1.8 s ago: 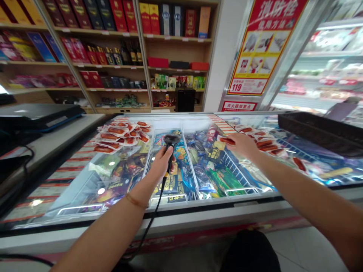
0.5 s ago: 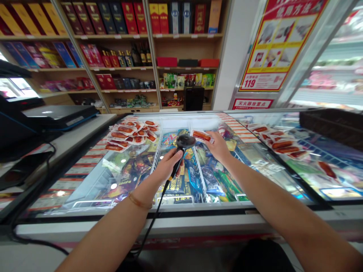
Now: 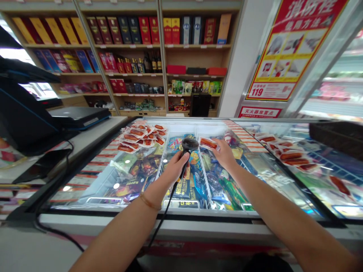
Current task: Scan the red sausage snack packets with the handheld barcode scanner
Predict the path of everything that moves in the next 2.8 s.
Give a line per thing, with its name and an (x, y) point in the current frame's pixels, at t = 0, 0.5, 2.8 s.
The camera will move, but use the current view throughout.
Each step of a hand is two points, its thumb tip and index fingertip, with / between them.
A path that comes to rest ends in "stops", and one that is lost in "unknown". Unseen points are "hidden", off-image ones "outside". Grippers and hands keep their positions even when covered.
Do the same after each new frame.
black handheld barcode scanner: (187, 152) (127, 138) (186, 147)
red sausage snack packet: (208, 143) (176, 123) hidden
bunch of red sausage snack packets: (286, 153) (286, 153) (282, 146)
left hand: (190, 153)/(188, 158) (126, 131)/(134, 142) (191, 147)/(187, 153)
right hand: (212, 148)/(211, 140) (178, 126)/(179, 120) (298, 165)/(277, 149)

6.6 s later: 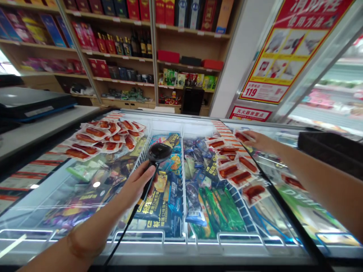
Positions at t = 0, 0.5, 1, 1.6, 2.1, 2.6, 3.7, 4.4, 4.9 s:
black handheld barcode scanner: (155, 162) (151, 162) (136, 160) (121, 159) (126, 163) (127, 164) outside (125, 156) (135, 163)
red sausage snack packet: (293, 182) (274, 166) (256, 149) (165, 142) (164, 142) (164, 143) hidden hidden hidden
red sausage snack packet: (228, 172) (228, 172) (228, 172) (228, 172) (228, 172) (228, 172) (228, 172) (215, 168) (207, 167)
bunch of red sausage snack packets: (227, 146) (221, 151) stops
left hand: (157, 166)/(156, 169) (154, 166)/(152, 169) (137, 158)/(141, 166) (121, 162)/(127, 165) (124, 167)/(133, 166) (124, 169)/(133, 169) outside (126, 150)/(134, 157) (138, 161)/(141, 166)

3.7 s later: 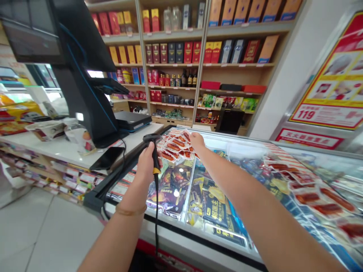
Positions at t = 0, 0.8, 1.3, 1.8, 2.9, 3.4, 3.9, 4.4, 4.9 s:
black handheld barcode scanner: (154, 149) (226, 161) (229, 167) (222, 165) (230, 170) (168, 156) (184, 158) (226, 167) (225, 169)
red sausage snack packet: (307, 198) (288, 190) (277, 186) (232, 166) (240, 159) (192, 132) (202, 144) hidden hidden
red sausage snack packet: (352, 229) (352, 229) (352, 229) (352, 229) (352, 229) (352, 229) (352, 229) (352, 229) (317, 198)
left hand: (154, 140)/(157, 148) (233, 156)/(227, 163) (236, 165)/(229, 170) (229, 162)/(222, 168) (236, 170)/(229, 174) (172, 149)/(172, 158) (187, 151)/(186, 160) (232, 164)/(227, 170) (231, 168)/(224, 173)

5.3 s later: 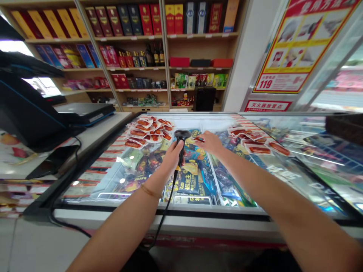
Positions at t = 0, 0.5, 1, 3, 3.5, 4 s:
black handheld barcode scanner: (181, 144) (182, 143) (187, 145) (183, 142) (182, 146) (189, 146)
red sausage snack packet: (199, 140) (198, 138) (202, 133) hidden hidden hidden
red sausage snack packet: (260, 150) (260, 150) (260, 150) (266, 153) (210, 151) (218, 138)
left hand: (184, 139)/(183, 146) (184, 139)/(183, 146) (190, 144)/(188, 149) (187, 137)/(185, 145) (187, 141)/(185, 148) (194, 145)/(190, 150)
right hand: (195, 143)/(197, 139) (199, 142)/(199, 136) (202, 137)/(203, 131) (261, 151)/(255, 147) (206, 148)/(203, 144) (210, 142)/(210, 136)

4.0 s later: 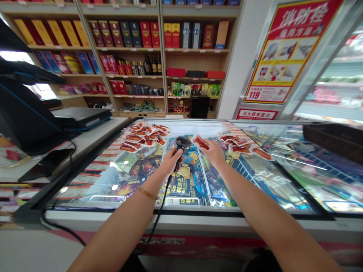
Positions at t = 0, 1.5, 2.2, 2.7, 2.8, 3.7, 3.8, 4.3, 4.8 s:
black handheld barcode scanner: (180, 150) (139, 139) (146, 148) (185, 153) (182, 152) (185, 154) (185, 155) (182, 153) (178, 150)
red sausage snack packet: (201, 143) (170, 125) hidden hidden hidden hidden hidden hidden hidden
red sausage snack packet: (261, 153) (261, 153) (261, 153) (262, 154) (262, 154) (195, 136) stops
left hand: (184, 149)/(182, 154) (139, 133)/(142, 141) (146, 144)/(148, 153) (186, 153)/(187, 156) (183, 152)/(185, 155) (185, 159)/(184, 163) (185, 160)/(185, 164) (183, 158)/(183, 161) (179, 153)/(178, 158)
right hand: (201, 147)/(202, 141) (179, 132)/(179, 128) (185, 138)/(182, 133) unknown

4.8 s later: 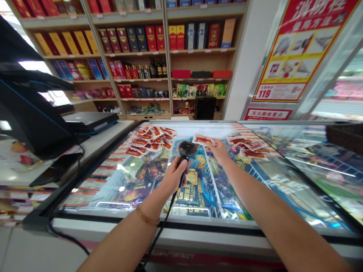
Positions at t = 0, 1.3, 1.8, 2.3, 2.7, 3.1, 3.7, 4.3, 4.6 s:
black handheld barcode scanner: (185, 156) (171, 148) (185, 154) (184, 156) (188, 157) (192, 158) (193, 158) (154, 140) (106, 143)
red sausage snack packet: hidden hidden hidden (215, 156) (214, 154) (217, 143) (216, 142) (190, 127) (154, 123)
left hand: (188, 160)/(186, 164) (170, 146)/(171, 151) (189, 157)/(186, 159) (188, 157)/(187, 159) (190, 159)/(190, 161) (192, 163)/(196, 161) (193, 163)/(197, 162) (157, 136)/(158, 144) (106, 134)/(112, 143)
right hand: (206, 142)/(206, 139) (228, 145)/(225, 143) unknown

